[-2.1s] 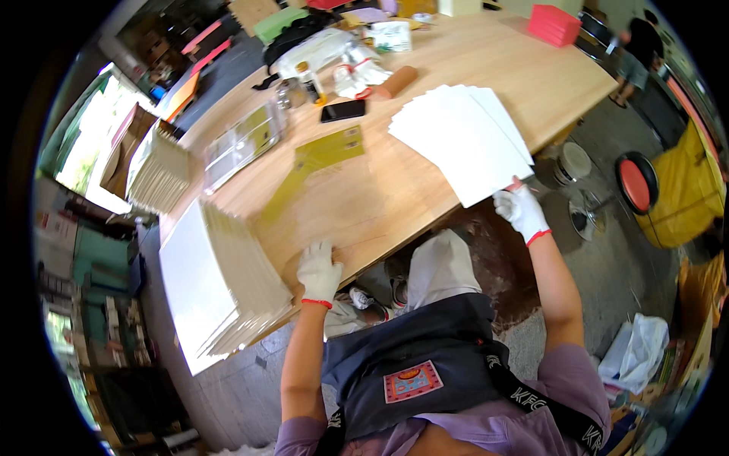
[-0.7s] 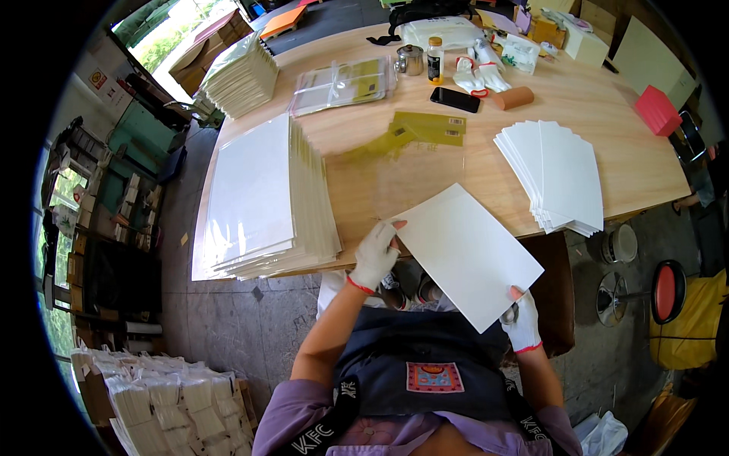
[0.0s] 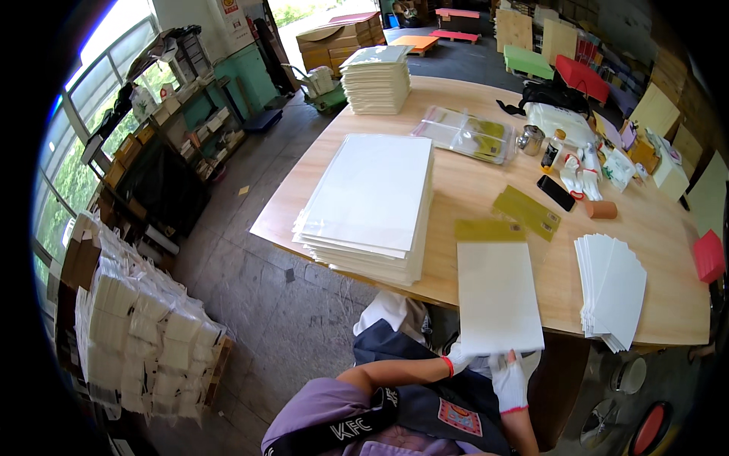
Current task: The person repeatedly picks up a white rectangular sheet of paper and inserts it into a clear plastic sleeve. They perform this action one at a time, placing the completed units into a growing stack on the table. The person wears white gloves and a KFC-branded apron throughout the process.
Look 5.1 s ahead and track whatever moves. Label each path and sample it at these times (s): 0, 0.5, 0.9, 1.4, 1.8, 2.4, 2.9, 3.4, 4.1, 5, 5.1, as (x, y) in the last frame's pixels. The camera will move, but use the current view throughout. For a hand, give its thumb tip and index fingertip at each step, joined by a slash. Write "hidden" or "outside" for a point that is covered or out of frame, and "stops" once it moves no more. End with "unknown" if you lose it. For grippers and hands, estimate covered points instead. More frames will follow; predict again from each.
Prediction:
white paper sheet: (499, 296) (490, 266) (489, 265) (482, 272) (482, 271) (475, 279) (363, 183) (357, 190) stops
white paper sheet: (621, 291) (621, 291) (621, 291) (621, 291) (621, 291) (621, 291) (621, 291) (623, 296) (623, 295) (523, 327) (523, 327)
clear plastic sleeve with yellow header: (498, 285) (490, 266) (489, 265) (482, 272) (482, 271) (475, 279) (363, 183) (357, 190) stops
clear plastic sleeve with yellow header: (517, 222) (517, 222) (517, 222) (517, 222) (517, 222) (517, 222) (517, 222) (517, 222) (506, 250) stops
left hand: (488, 337)/(491, 333) (449, 322)/(452, 324) (446, 322)/(446, 327) (443, 329)/(443, 332) (441, 330)/(443, 327) (434, 316)/(433, 307) (292, 217)/(292, 202) (351, 312)/(350, 300) (486, 293)/(490, 274) (469, 269)/(482, 263) (469, 270)/(483, 264)
right hand: (516, 350)/(510, 343) (481, 338)/(476, 336) (452, 330)/(457, 322) (585, 385)/(590, 379) (526, 359)/(536, 337) (515, 330)/(511, 336) (409, 242)/(407, 251) (586, 331)/(584, 328) (626, 334)/(626, 332) (545, 373)/(542, 362) (545, 373)/(543, 361)

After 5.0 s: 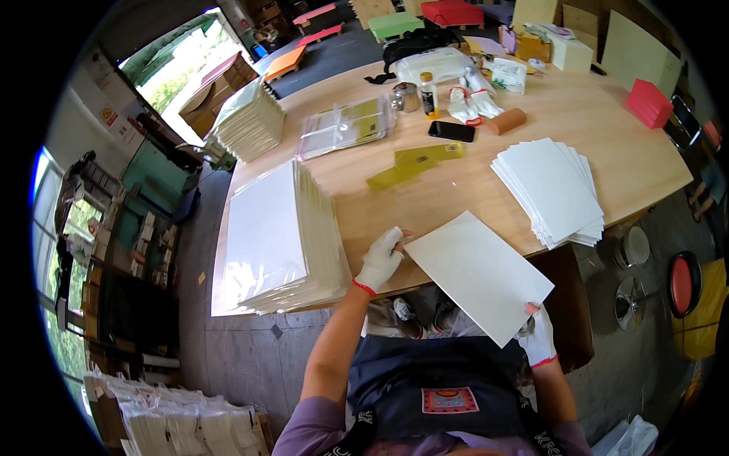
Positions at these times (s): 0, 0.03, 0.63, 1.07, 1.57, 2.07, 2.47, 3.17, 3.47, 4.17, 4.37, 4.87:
white paper sheet: (478, 275) (478, 274) (461, 288) (427, 236) (427, 236) (428, 246) (424, 246) (316, 230) (265, 236) stops
white paper sheet: (554, 188) (554, 188) (554, 188) (554, 188) (554, 188) (554, 188) (554, 188) (554, 188) (554, 188) (554, 187) (550, 189) (527, 249)
clear plastic sleeve with yellow header: (418, 213) (418, 211) (418, 236) (425, 236) (425, 237) (427, 246) (424, 246) (315, 231) (264, 236) stops
clear plastic sleeve with yellow header: (436, 190) (436, 190) (436, 190) (436, 190) (436, 190) (436, 190) (436, 190) (436, 190) (436, 190) (436, 190) (428, 193) (433, 205)
left hand: (398, 250)/(406, 238) (398, 251)/(407, 239) (451, 284)/(450, 272) (439, 305)/(444, 299) (404, 308)/(412, 312) (395, 320)/(395, 313) (399, 311)/(396, 307) (282, 317)/(276, 308) (226, 300)/(218, 287) (412, 254)/(413, 231) (415, 240)/(412, 218) (403, 243)/(411, 230)
right hand: (529, 304)/(522, 295) (528, 304)/(521, 293) (517, 320)/(507, 313) (455, 301)/(445, 296) (417, 314)/(421, 305) (555, 344)/(561, 335) (479, 297)/(482, 284) (401, 271)/(406, 280) (310, 261)/(319, 268) (567, 232)/(565, 236) (567, 234)/(566, 237) (573, 289)/(566, 269)

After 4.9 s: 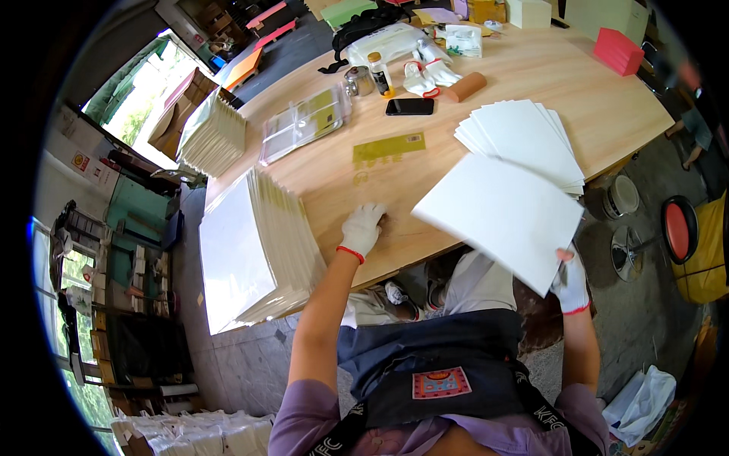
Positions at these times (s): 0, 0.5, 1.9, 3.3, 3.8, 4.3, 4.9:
white paper sheet: (501, 217) (461, 249) (451, 250) (384, 226) (384, 236) (382, 238) (238, 237)
clear plastic sleeve with yellow header: (398, 186) (390, 187) (385, 211) (384, 226) (383, 237) (382, 238) (229, 241)
left hand: (378, 228)/(382, 214) (372, 235)/(377, 224) (405, 256)/(404, 246) (391, 299)/(398, 299) (374, 311)/(371, 308) (374, 298)/(368, 294) (230, 325)/(219, 305)
right hand: (559, 251)/(549, 230) (517, 280)/(508, 270) (507, 286)/(499, 276) (400, 299)/(402, 291) (562, 309)/(566, 302) (443, 259)/(452, 254) (334, 257)/(343, 272)

